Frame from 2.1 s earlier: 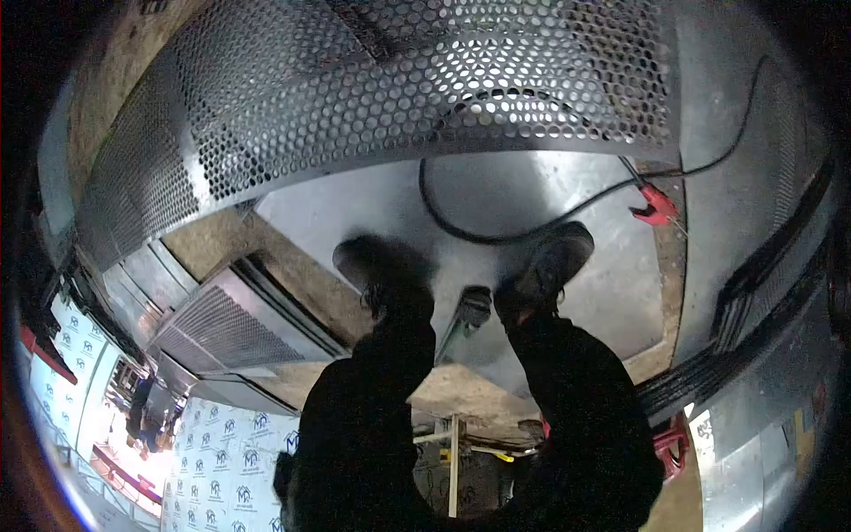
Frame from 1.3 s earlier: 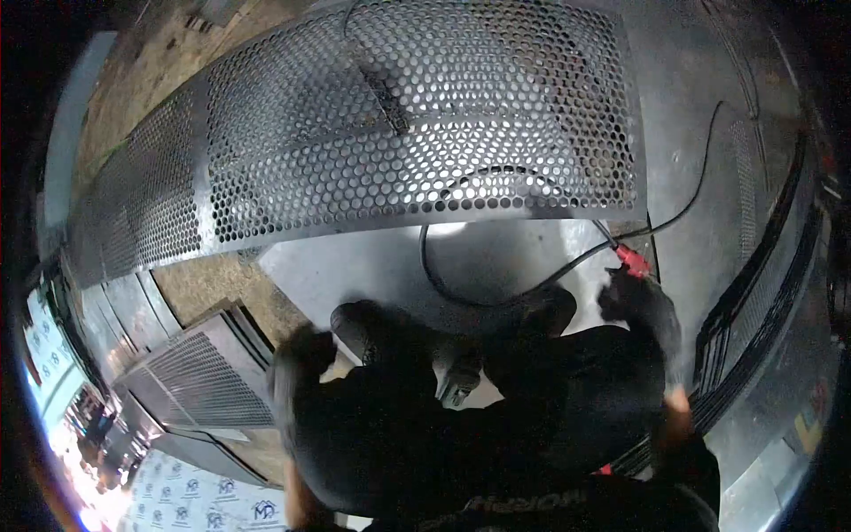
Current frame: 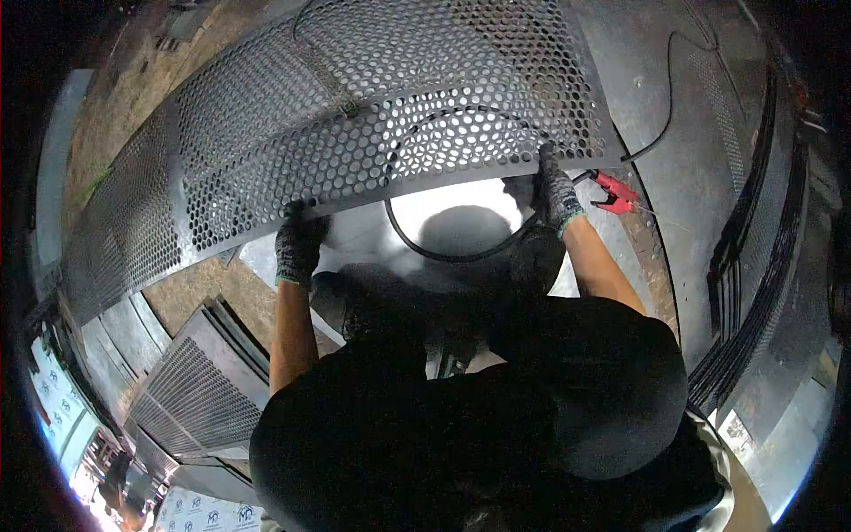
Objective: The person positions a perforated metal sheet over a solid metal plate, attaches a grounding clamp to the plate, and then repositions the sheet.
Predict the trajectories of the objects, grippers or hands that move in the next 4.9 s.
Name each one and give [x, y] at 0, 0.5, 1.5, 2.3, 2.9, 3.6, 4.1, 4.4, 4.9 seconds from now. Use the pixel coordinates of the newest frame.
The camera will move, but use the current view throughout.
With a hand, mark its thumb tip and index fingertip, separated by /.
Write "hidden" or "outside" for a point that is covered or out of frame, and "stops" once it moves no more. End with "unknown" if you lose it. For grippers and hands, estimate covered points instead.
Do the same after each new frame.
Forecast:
large perforated metal sheet: [339, 120] [355, 128] [369, 138] [361, 128] stops
left hand: [322, 222]/[308, 200] [313, 173]/[282, 160] [324, 179]/[290, 159] [316, 179]/[288, 161] [320, 181]/[293, 163] [317, 181]/[293, 165] [320, 181]/[297, 160] [321, 178]/[297, 160] [318, 183]/[297, 168]
right hand: [550, 146]/[514, 162] [493, 127]/[519, 94] [488, 136]/[511, 96] [484, 126]/[508, 95] stops

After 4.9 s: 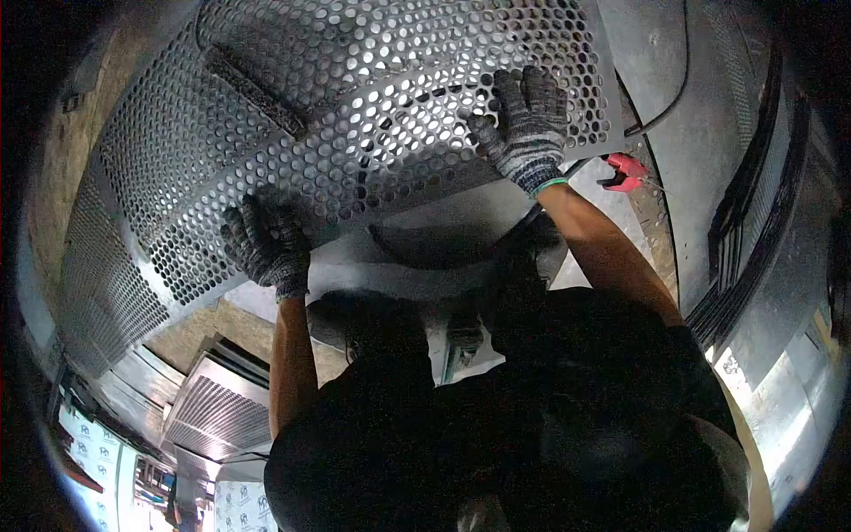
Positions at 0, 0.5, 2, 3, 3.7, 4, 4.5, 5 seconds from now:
large perforated metal sheet: [312, 126] [250, 161] [233, 171] [288, 136] stops

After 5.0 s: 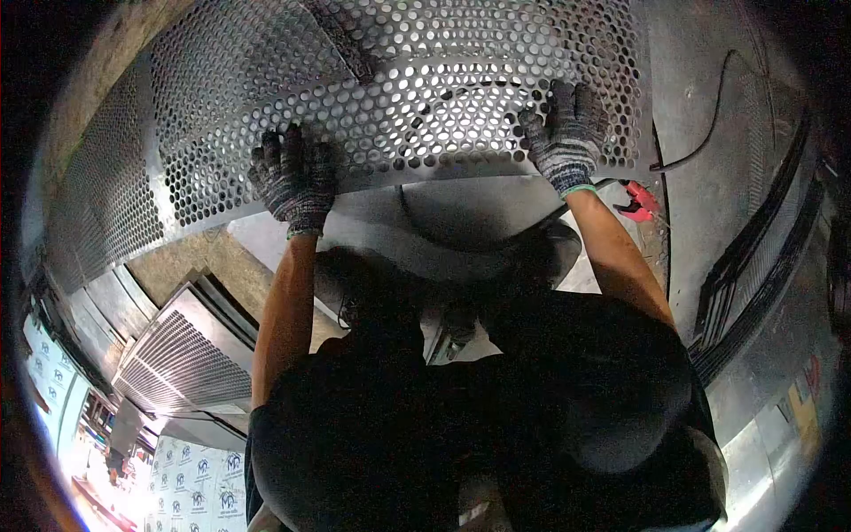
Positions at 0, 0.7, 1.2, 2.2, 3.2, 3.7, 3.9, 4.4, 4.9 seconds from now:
right hand: [527, 114]/[558, 83] [529, 114]/[561, 82] [527, 115]/[560, 84] [494, 98]/[521, 55] [497, 93]/[521, 64] [494, 98]/[507, 62] [493, 95]/[515, 57] [491, 97]/[517, 54] [496, 96]/[524, 56]

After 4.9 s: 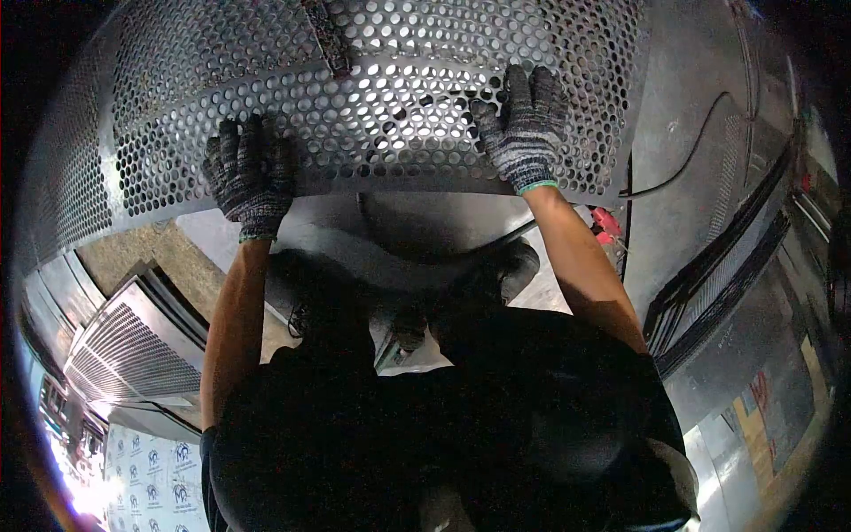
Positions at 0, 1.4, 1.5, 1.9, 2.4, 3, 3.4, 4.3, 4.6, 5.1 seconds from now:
large perforated metal sheet: [326, 80] [324, 81] [325, 80] [306, 80] [217, 79] [217, 81] [222, 81] [221, 87] [223, 87] [228, 86]
right hand: [479, 109]/[518, 71] [476, 108]/[515, 70] [476, 107]/[514, 69] [474, 112]/[504, 69] [491, 110]/[521, 69] [500, 128]/[523, 88] stops

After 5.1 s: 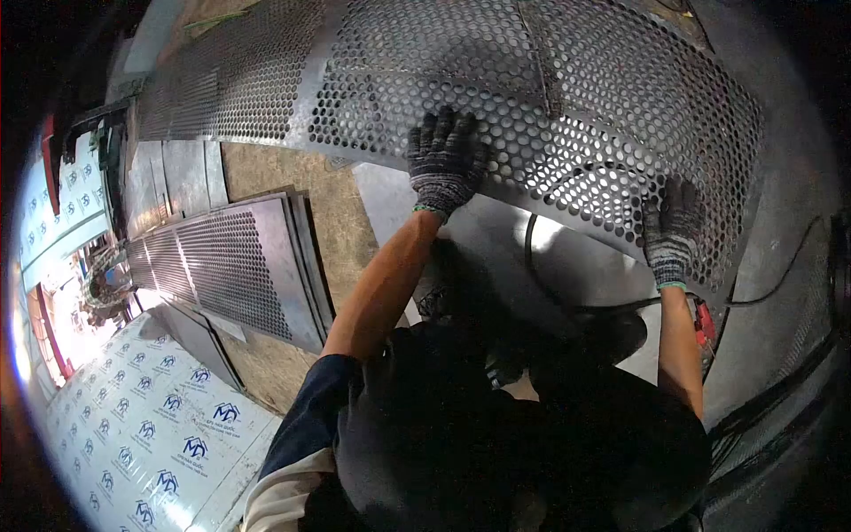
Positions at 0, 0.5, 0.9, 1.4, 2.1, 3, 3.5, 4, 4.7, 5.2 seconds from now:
large perforated metal sheet: [463, 82] [467, 84] [466, 83] [462, 82] [430, 70] [430, 73] [446, 77] [460, 84] [484, 87] [489, 90]
left hand: [484, 148]/[467, 117] [480, 147]/[466, 117] [481, 147]/[465, 116] [481, 148]/[467, 117] [407, 113]/[360, 100] [365, 82]/[326, 74] [349, 73]/[321, 65] [372, 75]/[344, 60] [442, 79]/[404, 59] [473, 110]/[469, 85]

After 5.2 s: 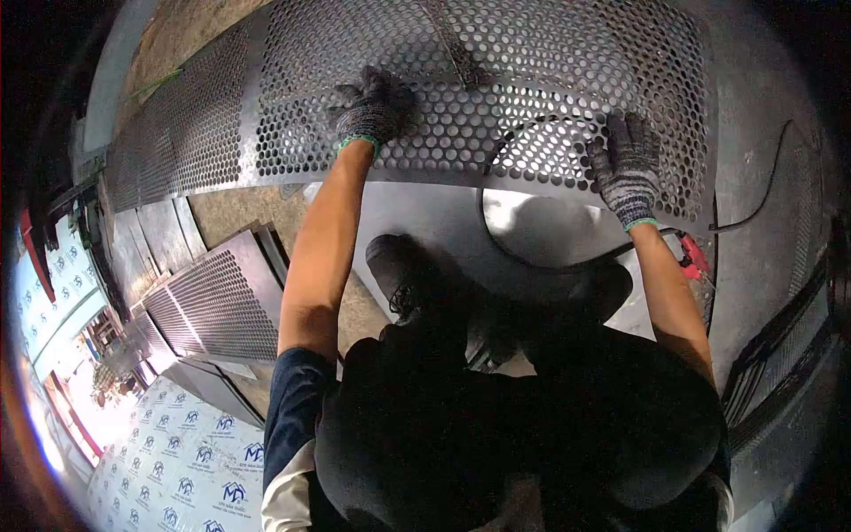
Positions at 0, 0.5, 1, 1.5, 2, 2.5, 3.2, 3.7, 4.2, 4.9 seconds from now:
large perforated metal sheet: [406, 82] [415, 85] [439, 83] [457, 83] [459, 82] [470, 82] stops
left hand: [400, 106]/[392, 83] [449, 99]/[413, 63] [475, 115]/[452, 73] [472, 130]/[455, 87] [473, 130]/[455, 86] [471, 131]/[452, 88] stops

